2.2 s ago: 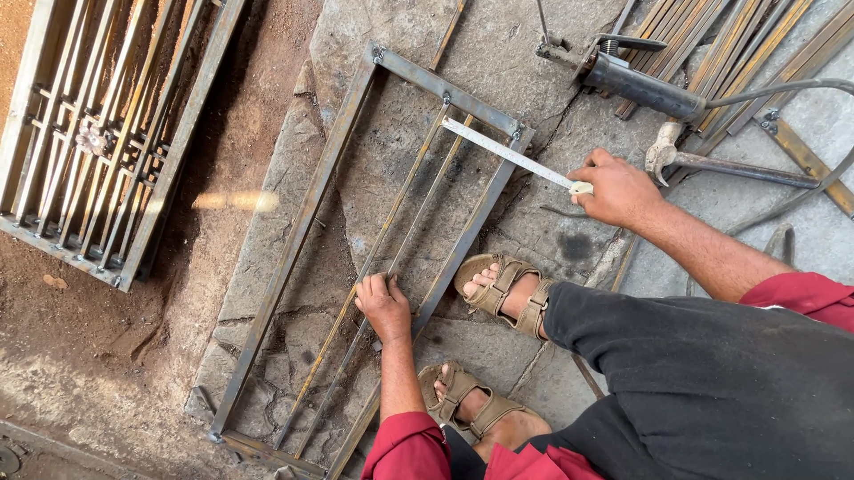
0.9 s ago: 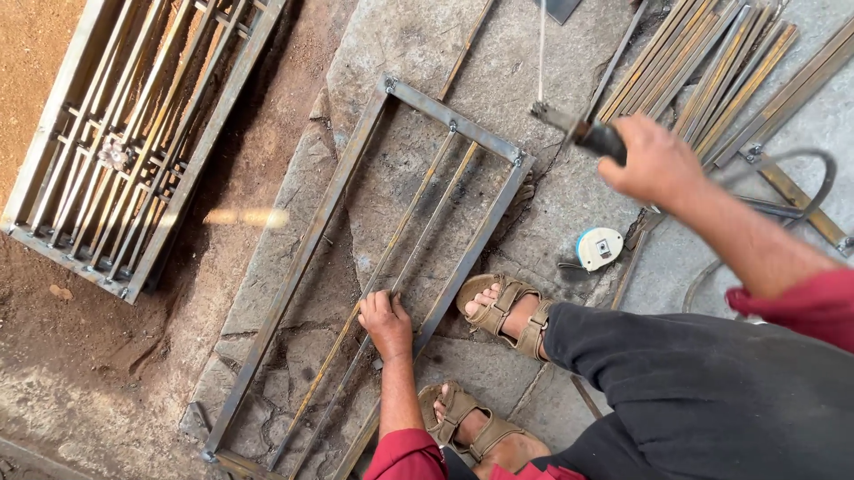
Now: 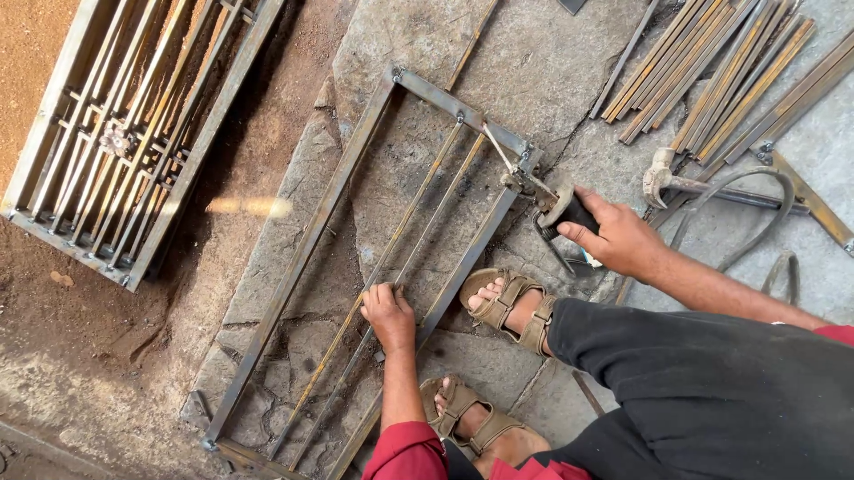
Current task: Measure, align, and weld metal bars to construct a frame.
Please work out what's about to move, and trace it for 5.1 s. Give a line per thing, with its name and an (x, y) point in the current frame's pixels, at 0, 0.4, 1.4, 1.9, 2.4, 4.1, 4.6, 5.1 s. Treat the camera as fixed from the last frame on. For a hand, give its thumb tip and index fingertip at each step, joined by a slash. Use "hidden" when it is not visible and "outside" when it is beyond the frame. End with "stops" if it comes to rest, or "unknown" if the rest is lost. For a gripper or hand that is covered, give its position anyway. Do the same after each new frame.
black welding electrode holder with cable: (566, 211) (563, 213) (561, 209) (580, 82) (570, 117) stops
long thin rusty metal bar: hidden hidden hidden hidden hidden hidden (400, 241) (395, 287)
left hand: (399, 289)/(393, 289) (399, 288)/(394, 288) (399, 289)/(393, 289) (401, 291)/(395, 290) (385, 284)/(377, 282) (368, 340)/(344, 332) (432, 345)/(398, 333) (399, 295)/(387, 302)
right hand: (561, 227)/(578, 188) (560, 229)/(575, 192) (561, 230)/(575, 191) (580, 114)/(599, 75) (732, 145)/(755, 130) (794, 95)/(789, 109) (604, 230)/(597, 213) unknown

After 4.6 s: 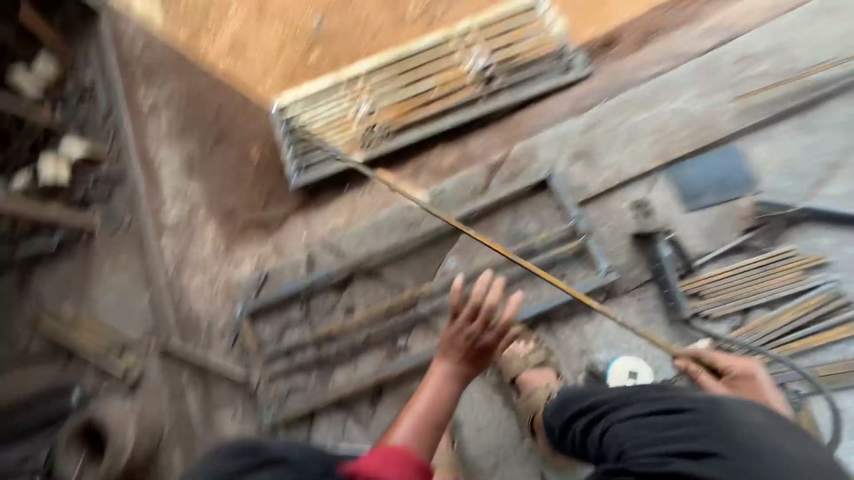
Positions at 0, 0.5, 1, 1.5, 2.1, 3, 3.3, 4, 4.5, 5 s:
white and blue tape measure: (628, 372) (628, 372) (628, 372) (628, 372) (628, 372) (647, 282) (685, 386) (675, 365) (679, 365) (669, 331)
long thin rusty metal bar: (514, 260) (491, 283) (504, 297) (480, 309) (475, 313) stops
left hand: (514, 320)/(510, 284) (489, 291)/(477, 289) (471, 307)/(465, 307) (454, 324)/(450, 319) (459, 320)/(462, 309) (472, 317)/(466, 312) stops

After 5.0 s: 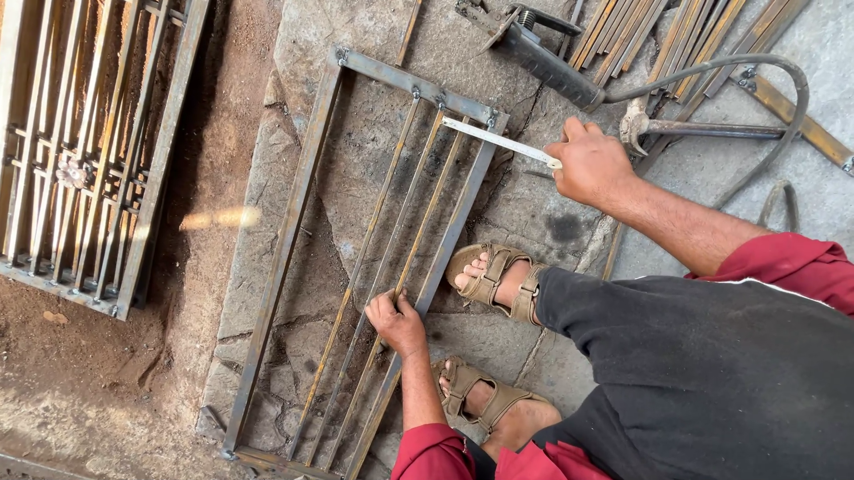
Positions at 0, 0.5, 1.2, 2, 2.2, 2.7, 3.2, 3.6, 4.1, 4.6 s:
white and blue tape measure: (555, 163) (553, 163) (567, 188) stops
black welding electrode holder with cable: (544, 64) (544, 64) (544, 64) (556, 201) (551, 203) (551, 202) (550, 204) (551, 204) (569, 149) (572, 4)
right hand: (562, 173)/(550, 153) (560, 172)/(548, 153) (531, 99)/(545, 56) (576, 209)/(587, 168) (568, 210)/(578, 174) (569, 215)/(582, 174) (567, 217)/(579, 174) (568, 217)/(580, 176) (592, 174)/(596, 129) (569, 65)/(577, 12)

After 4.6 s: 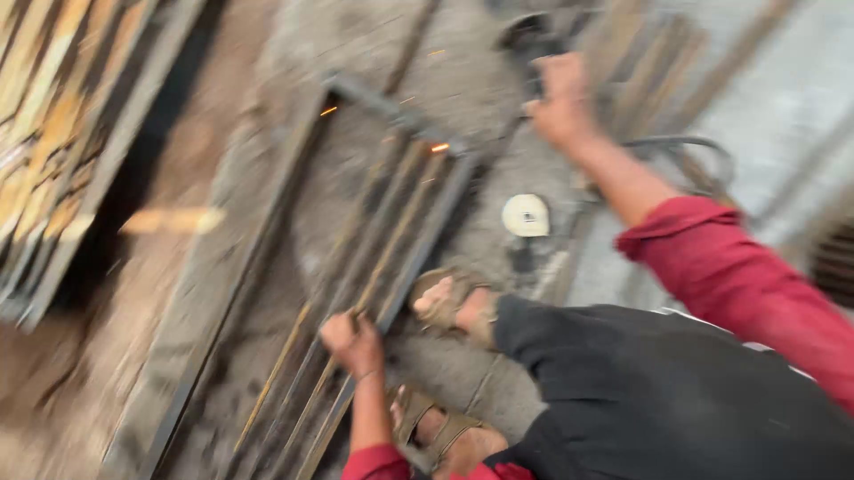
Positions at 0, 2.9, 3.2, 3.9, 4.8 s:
white and blue tape measure: (526, 215) (526, 215) (526, 215) (526, 215) (398, 161)
black welding electrode holder with cable: (536, 56) hidden hidden (556, 92) (556, 92)
long thin rusty metal bar: (360, 307) (352, 341) stops
long thin grey rusty metal bar: hidden (321, 293) (340, 253) (312, 307) (310, 299)
left hand: (361, 315)/(355, 315) (336, 291)/(314, 301) (321, 291)/(308, 300) (320, 295)/(311, 293) (317, 290)/(309, 293)

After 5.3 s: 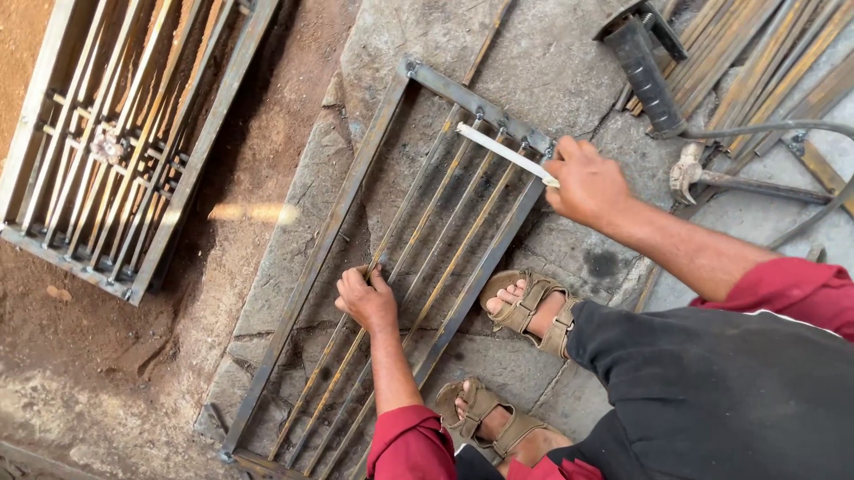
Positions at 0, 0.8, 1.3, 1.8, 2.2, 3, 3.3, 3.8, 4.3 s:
white and blue tape measure: (552, 180) (544, 176) (544, 176) (599, 233) stops
black welding electrode holder with cable: (642, 69) (642, 69) (642, 69) (642, 69) (610, 98) (546, 186) (540, 187) (542, 185) (569, 166)
long thin grey rusty metal bar: (368, 273) (369, 271) (369, 270) (365, 282) (361, 291) (360, 294) (358, 295) (360, 294) (362, 290)
right hand: (554, 191)/(549, 176) (544, 187)/(545, 173) (546, 188)/(545, 171) (600, 123)/(633, 67) (604, 135)/(635, 98) (551, 206)/(552, 156) (549, 208)/(549, 157) (549, 207)/(551, 155) (575, 195)/(582, 147)

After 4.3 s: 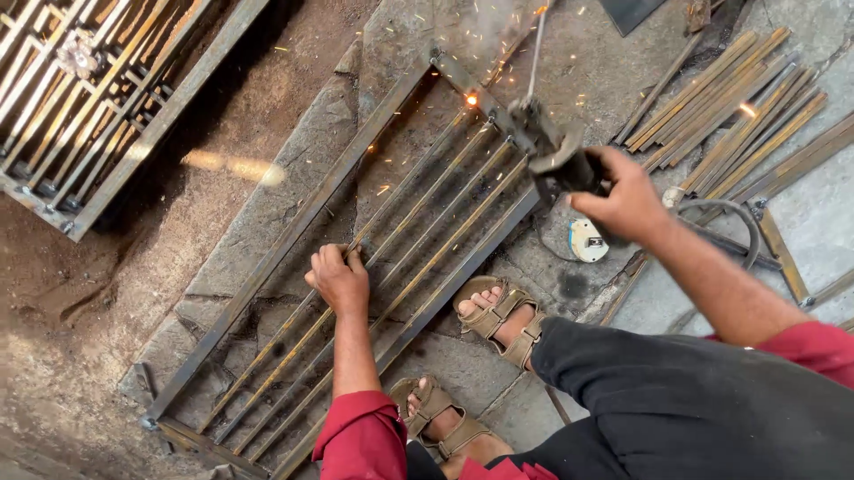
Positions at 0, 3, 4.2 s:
black welding electrode holder with cable: (568, 169) (653, 168) (653, 168)
long thin grey rusty metal bar: (336, 265) (387, 298) (387, 298)
long thin metal bar: hidden outside (362, 263)
left hand: (354, 249)/(347, 252) (331, 294)/(315, 285) (341, 297)/(325, 295)
right hand: (568, 198)/(581, 153) (779, 256)/(756, 268) (465, 151)/(458, 144)

